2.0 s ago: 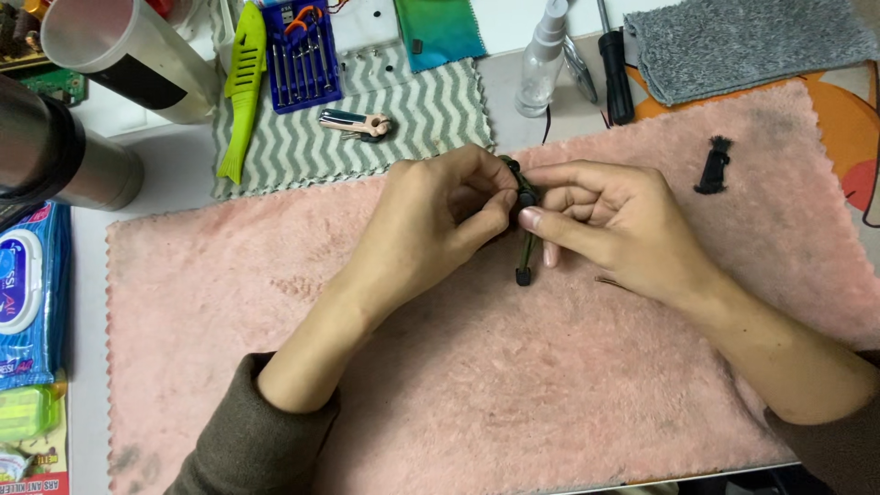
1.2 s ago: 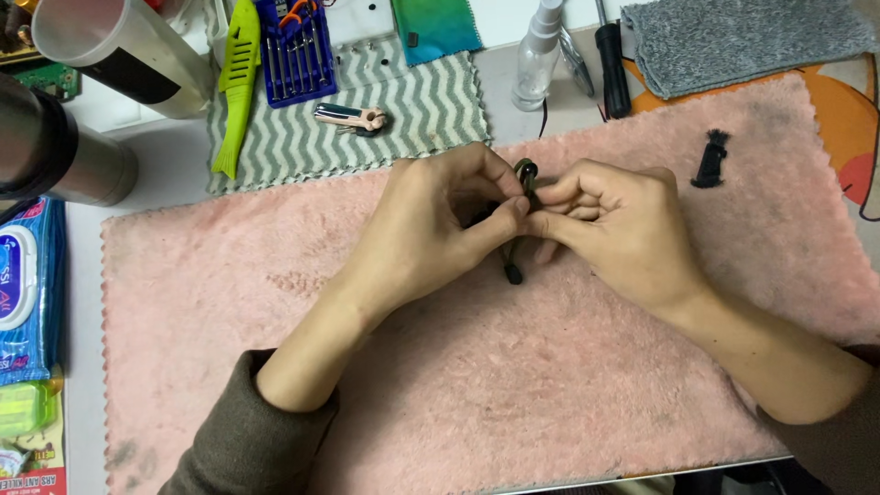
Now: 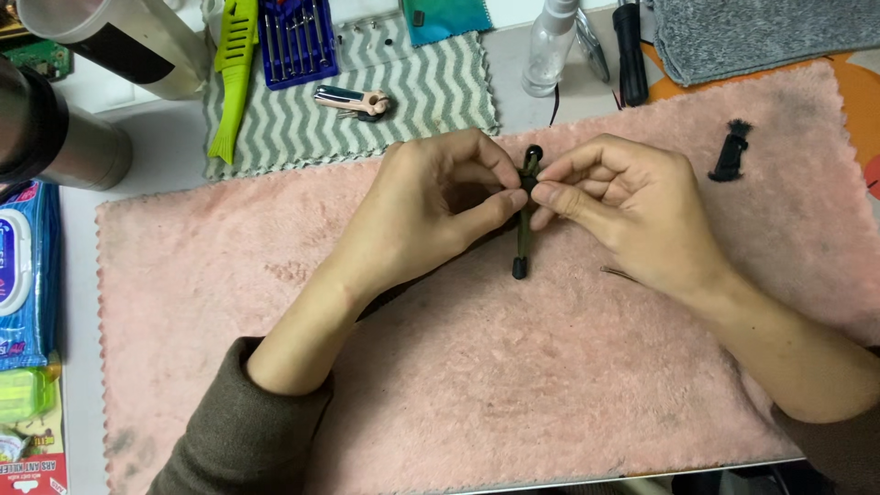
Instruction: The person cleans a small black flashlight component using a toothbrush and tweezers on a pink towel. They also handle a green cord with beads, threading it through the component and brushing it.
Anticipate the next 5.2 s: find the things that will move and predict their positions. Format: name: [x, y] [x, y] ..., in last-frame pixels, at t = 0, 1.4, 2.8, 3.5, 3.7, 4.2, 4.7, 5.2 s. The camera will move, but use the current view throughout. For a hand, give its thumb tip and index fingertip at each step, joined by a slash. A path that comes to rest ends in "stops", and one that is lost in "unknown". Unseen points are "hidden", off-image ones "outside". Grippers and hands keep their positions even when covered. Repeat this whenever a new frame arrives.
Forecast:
black flashlight: [426, 269] [422, 273] [425, 254] [410, 253] [393, 255] [362, 248] [443, 191] [443, 191]
green cord lanyard with black beads: [527, 206] [533, 197] [606, 114] [687, 122] [709, 111] [805, 81] [715, 115] [707, 101]
small black buckle with thin loop: hidden hidden [530, 181] [574, 170] [588, 154] [691, 125] [617, 146] [578, 176]
left hand: [524, 199]/[515, 188] [528, 195]/[527, 184] [470, 168]/[501, 137] [512, 244]/[528, 173] [494, 230]/[508, 194] [444, 225]/[487, 180] [536, 240]/[533, 143] [536, 184]/[560, 156]
right hand: [536, 196]/[541, 184] [556, 193]/[527, 146] [622, 117]/[637, 45] [686, 127]/[721, 42] [706, 109]/[724, 57] [809, 90]/[828, 30] [722, 123]/[687, 109] [640, 175]/[658, 140]

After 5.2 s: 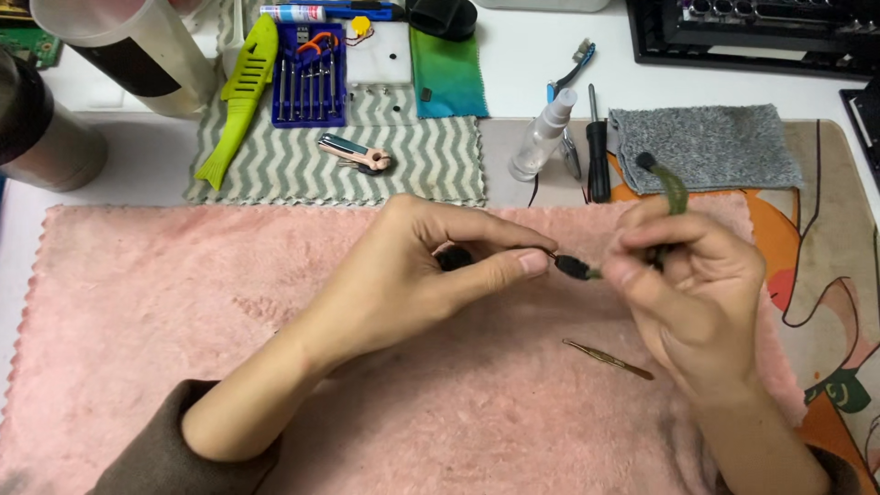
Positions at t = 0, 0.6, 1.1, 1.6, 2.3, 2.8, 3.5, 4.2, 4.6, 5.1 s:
green cord lanyard with black beads: [668, 220] [659, 246] [667, 244] [653, 236] [602, 260] [600, 249] [669, 208] stops
small black buckle with thin loop: [568, 265] [606, 285] [614, 288] [583, 279] [559, 307] [541, 295] [545, 349] [559, 349] [524, 402] [529, 378]
left hand: [543, 272]/[561, 250] [553, 277]/[569, 264] [534, 262]/[528, 258] [547, 319]/[561, 251] [553, 308]/[562, 284] [542, 300]/[546, 281] [533, 342]/[540, 343] [552, 376]/[556, 350] [538, 424]/[537, 397] [527, 393]/[523, 378]
right hand: [613, 270]/[631, 244] [603, 298]/[618, 285] [627, 309]/[627, 296] [606, 289]/[614, 282] [570, 313]/[577, 315] [582, 304]/[588, 309] [626, 214]/[656, 172] [578, 336]/[543, 303] [530, 388]/[547, 412] [605, 115]/[610, 97]

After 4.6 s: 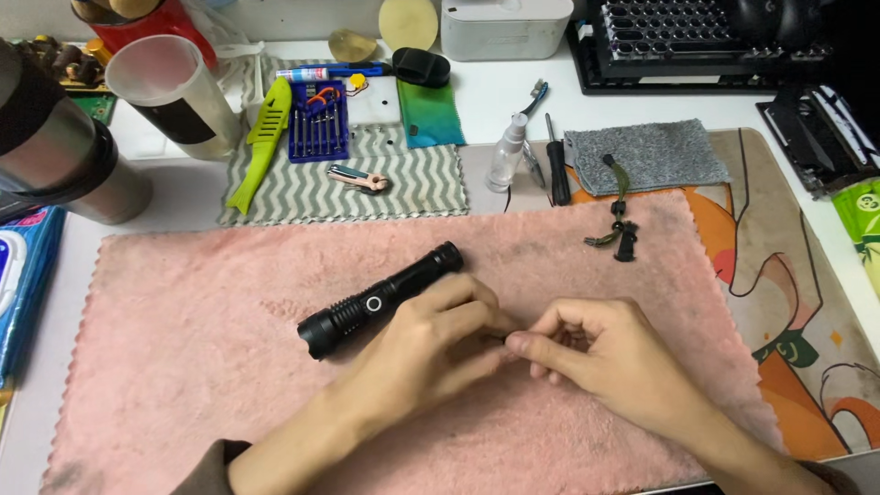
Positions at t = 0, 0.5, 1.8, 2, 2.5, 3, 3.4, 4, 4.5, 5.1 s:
small black buckle with thin loop: [500, 338] [509, 335] [501, 341] [498, 336] [493, 331] [495, 318] [494, 312] [507, 323] [512, 325] [516, 326]
blue and gray toothbrush: [524, 124] [524, 124] [679, 336] [638, 354] [632, 343] [659, 298] [581, 279] stops
left hand: [512, 353]/[510, 333] [508, 347]/[504, 336] [492, 350]/[500, 317] [495, 346]/[499, 298] [493, 348]/[480, 286] [487, 334]/[485, 298] [492, 322]/[500, 309] [502, 336]/[507, 324] [507, 339]/[510, 328] [511, 339]/[514, 328]
right hand: [511, 346]/[527, 364] [551, 133]/[554, 120] [676, 325]/[654, 322] [622, 334]/[610, 341] [615, 323]/[601, 341] [653, 284]/[645, 305] [590, 277]/[557, 321] [597, 230]/[594, 227] [564, 290]/[575, 257] [727, 299]/[732, 270]

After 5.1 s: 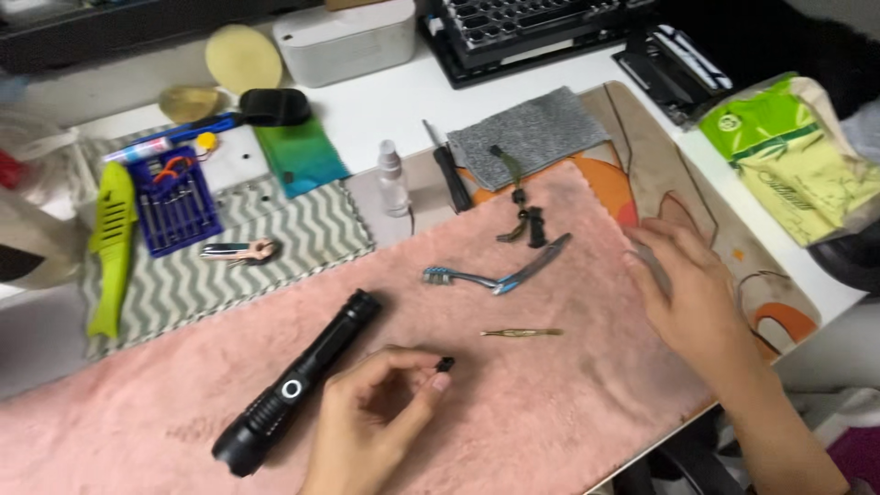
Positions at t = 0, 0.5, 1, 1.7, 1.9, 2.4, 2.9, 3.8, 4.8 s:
small black buckle with thin loop: [444, 364] [444, 367] [434, 361] [432, 374] [433, 377] [430, 375] [437, 377] [426, 378] [440, 382]
small black cleaning brush: [536, 228] [539, 226] [614, 234] [469, 356] [469, 354] [471, 353] [463, 374] [456, 346] hidden
left hand: [443, 382]/[444, 366] [443, 385]/[444, 370] [436, 375]/[436, 357] [430, 391]/[433, 376] [433, 393]/[433, 380] [430, 391]/[433, 377] [434, 395]/[431, 375] [417, 389]/[428, 367] [434, 404]/[443, 379]
right hand: [633, 260]/[629, 231] [527, 230]/[532, 215] [608, 249]/[616, 210] [454, 369]/[436, 342] [456, 364]/[439, 340] [456, 362]/[444, 343] [473, 392]/[455, 386] [471, 341]/[456, 339] [335, 223]/[323, 228]

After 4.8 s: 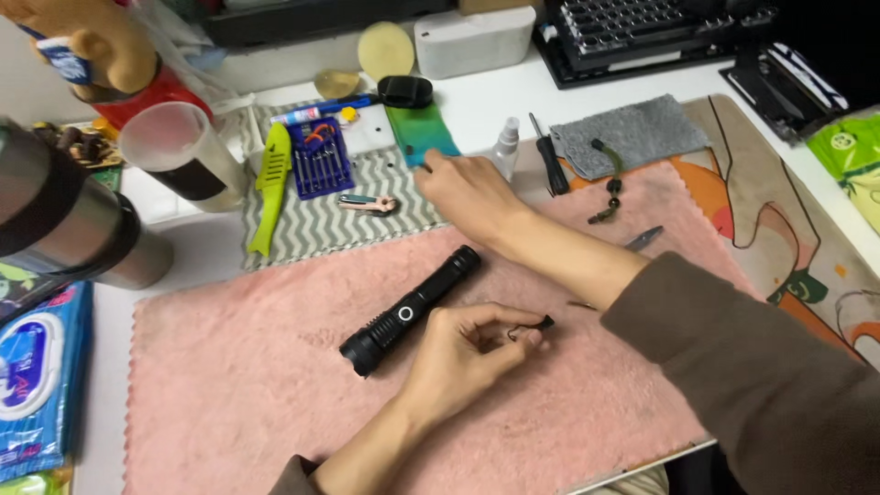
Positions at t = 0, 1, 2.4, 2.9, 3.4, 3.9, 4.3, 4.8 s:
blue and gray toothbrush: [638, 242] [615, 265] [631, 297] [635, 300] [636, 273] [635, 282] stops
left hand: [537, 340]/[544, 323] [538, 330]/[536, 316] [531, 343]/[531, 323] [537, 346]/[538, 346] [527, 330]/[531, 336] [532, 334]/[536, 335] [528, 332]/[518, 336] [529, 326]/[535, 313]
right hand: [451, 189]/[443, 191] [590, 296]/[613, 265] [609, 304]/[611, 311] [606, 315]/[611, 323] [599, 289]/[609, 303] [602, 304]/[611, 314] [598, 297]/[614, 305] [597, 295]/[602, 298]

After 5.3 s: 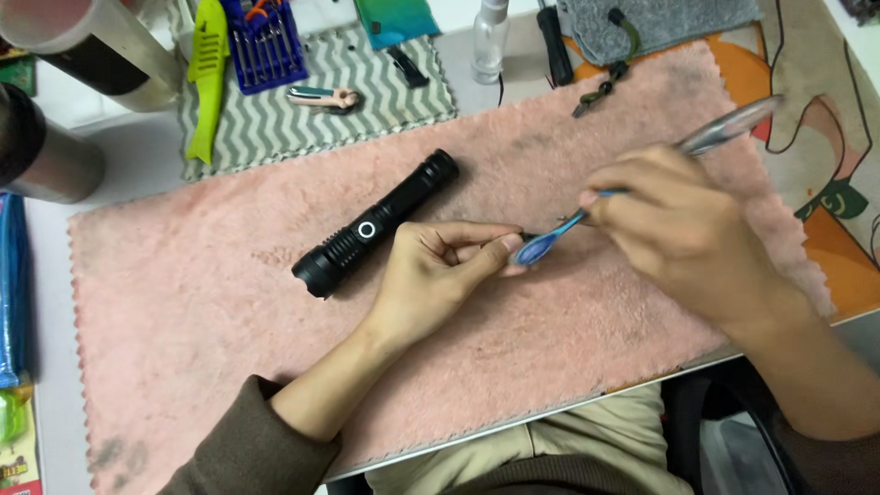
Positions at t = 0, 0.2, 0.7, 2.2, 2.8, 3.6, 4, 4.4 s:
small black buckle with thin loop: [528, 239] [531, 247] [527, 226] [500, 225] [510, 256] [501, 253] [492, 255] [490, 255]
blue and gray toothbrush: [642, 176] [671, 145] [673, 126] [583, 205] [639, 187] [622, 202] [662, 182] [660, 187]
left hand: [513, 245]/[523, 236] [515, 251]/[527, 242] [514, 249]/[518, 230] [491, 223]/[508, 217] [519, 270]/[534, 250] [503, 266]/[505, 250] [500, 263]/[503, 252] [497, 267]/[491, 258]
right hand: [584, 210]/[590, 211] [607, 169]/[626, 185] [620, 159]/[628, 155] [556, 247]/[519, 207] [579, 228]/[565, 214] [579, 229]/[552, 229] [610, 224]/[574, 213] [596, 219]/[570, 215]

